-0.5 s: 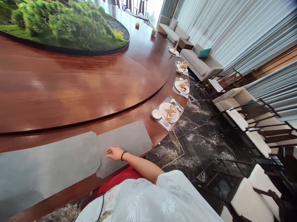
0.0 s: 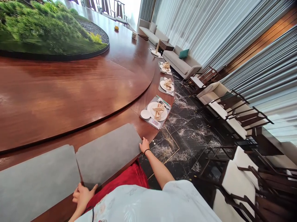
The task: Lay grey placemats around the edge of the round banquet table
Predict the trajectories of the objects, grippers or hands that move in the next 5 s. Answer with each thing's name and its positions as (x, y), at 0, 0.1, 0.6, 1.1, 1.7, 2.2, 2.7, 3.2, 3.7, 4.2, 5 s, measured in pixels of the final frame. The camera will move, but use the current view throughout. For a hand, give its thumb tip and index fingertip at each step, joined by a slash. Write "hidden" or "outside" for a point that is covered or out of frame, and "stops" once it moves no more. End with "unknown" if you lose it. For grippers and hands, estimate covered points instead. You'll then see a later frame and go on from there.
grey placemat: (109, 154) (108, 154) (107, 158) (108, 157) (114, 152) (108, 152) stops
grey placemat: (36, 184) (36, 184) (36, 184) (36, 184) (36, 184) (15, 190) (9, 198) outside outside outside outside
left hand: (95, 181)/(79, 183) (93, 180)/(78, 184) (82, 189)/(75, 190) (89, 196)/(84, 185) (93, 194)/(88, 179) outside outside outside outside outside outside
right hand: (140, 144)/(143, 138) (140, 143)/(142, 139) (139, 144)/(139, 144) (140, 143)/(140, 143) (139, 139)/(139, 139) (58, 197)/(63, 184) (45, 209)/(53, 193) outside/(44, 213) (37, 221)/(38, 221) (41, 220)/(41, 221) outside/(26, 210)

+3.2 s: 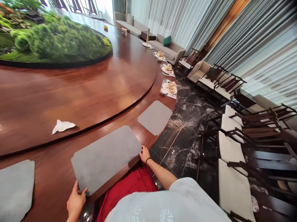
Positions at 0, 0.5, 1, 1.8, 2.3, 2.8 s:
grey placemat: (107, 158) (105, 163) (107, 163) (112, 155) (103, 160) (103, 160)
grey placemat: (15, 192) (15, 192) (15, 192) (15, 192) outside outside
left hand: (86, 184)/(76, 181) (86, 193)/(74, 189) (89, 196)/(82, 194) (71, 213)/(66, 207) outside outside
right hand: (141, 153)/(142, 147) (140, 151)/(140, 151) (142, 150)/(141, 150) (133, 149)/(135, 144) unknown

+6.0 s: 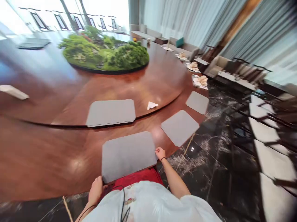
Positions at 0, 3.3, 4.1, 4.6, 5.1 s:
grey placemat: (129, 155) (140, 144) stops
crumpled white tissue: (152, 105) (177, 136) (185, 135) (176, 121) (166, 128)
left hand: (104, 186)/(103, 181) (167, 136)/(166, 128) (168, 136)/(166, 128) (167, 136)/(166, 128) (167, 136)/(164, 126)
right hand: (156, 152)/(156, 151) (182, 137)/(180, 137) (183, 140)/(180, 138) (177, 125)/(175, 123) (170, 130)/(167, 127)

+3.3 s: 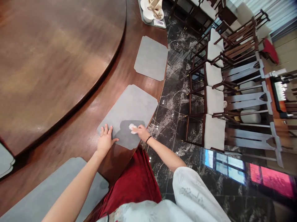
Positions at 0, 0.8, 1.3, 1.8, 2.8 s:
grey placemat: (58, 194) (58, 194) (58, 194) (58, 194) outside
crumpled white tissue: (133, 128) (145, 120) (127, 105) (111, 126) (32, 75)
left hand: (118, 137)/(112, 126) (118, 137)/(112, 126) (118, 138)/(112, 126) (117, 137)/(106, 125) (100, 169)/(100, 164)
right hand: (139, 129)/(136, 129) (142, 130)/(138, 129) (130, 113)/(125, 110) (120, 127)/(113, 125) (54, 82)/(44, 79)

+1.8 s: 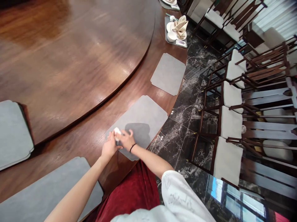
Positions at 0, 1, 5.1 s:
grey placemat: (53, 194) outside outside
grey placemat: (14, 134) (14, 134) outside
crumpled white tissue: (117, 133) (84, 80) (73, 79)
left hand: (121, 145)/(114, 131) (98, 176)/(99, 170) unknown
right hand: (125, 135)/(119, 132) (81, 89)/(74, 85) unknown

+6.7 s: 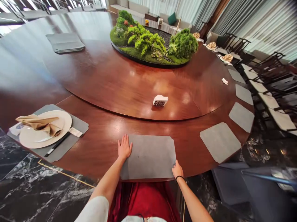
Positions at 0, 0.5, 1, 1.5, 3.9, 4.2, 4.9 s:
grey placemat: (220, 142) (220, 142) (220, 142) (220, 142) (215, 146) (212, 142) (200, 151)
grey placemat: (148, 157) (144, 159) (137, 162) (130, 165) (193, 165) stops
left hand: (132, 146)/(129, 138) (132, 151)/(130, 142) (112, 181)/(113, 164) (105, 178)/(103, 165) unknown
right hand: (174, 170)/(173, 162) (173, 169)/(173, 163) (168, 169)/(167, 164) (162, 168)/(163, 169) (239, 154)/(237, 152) (230, 142)/(230, 142) (222, 149)/(222, 148)

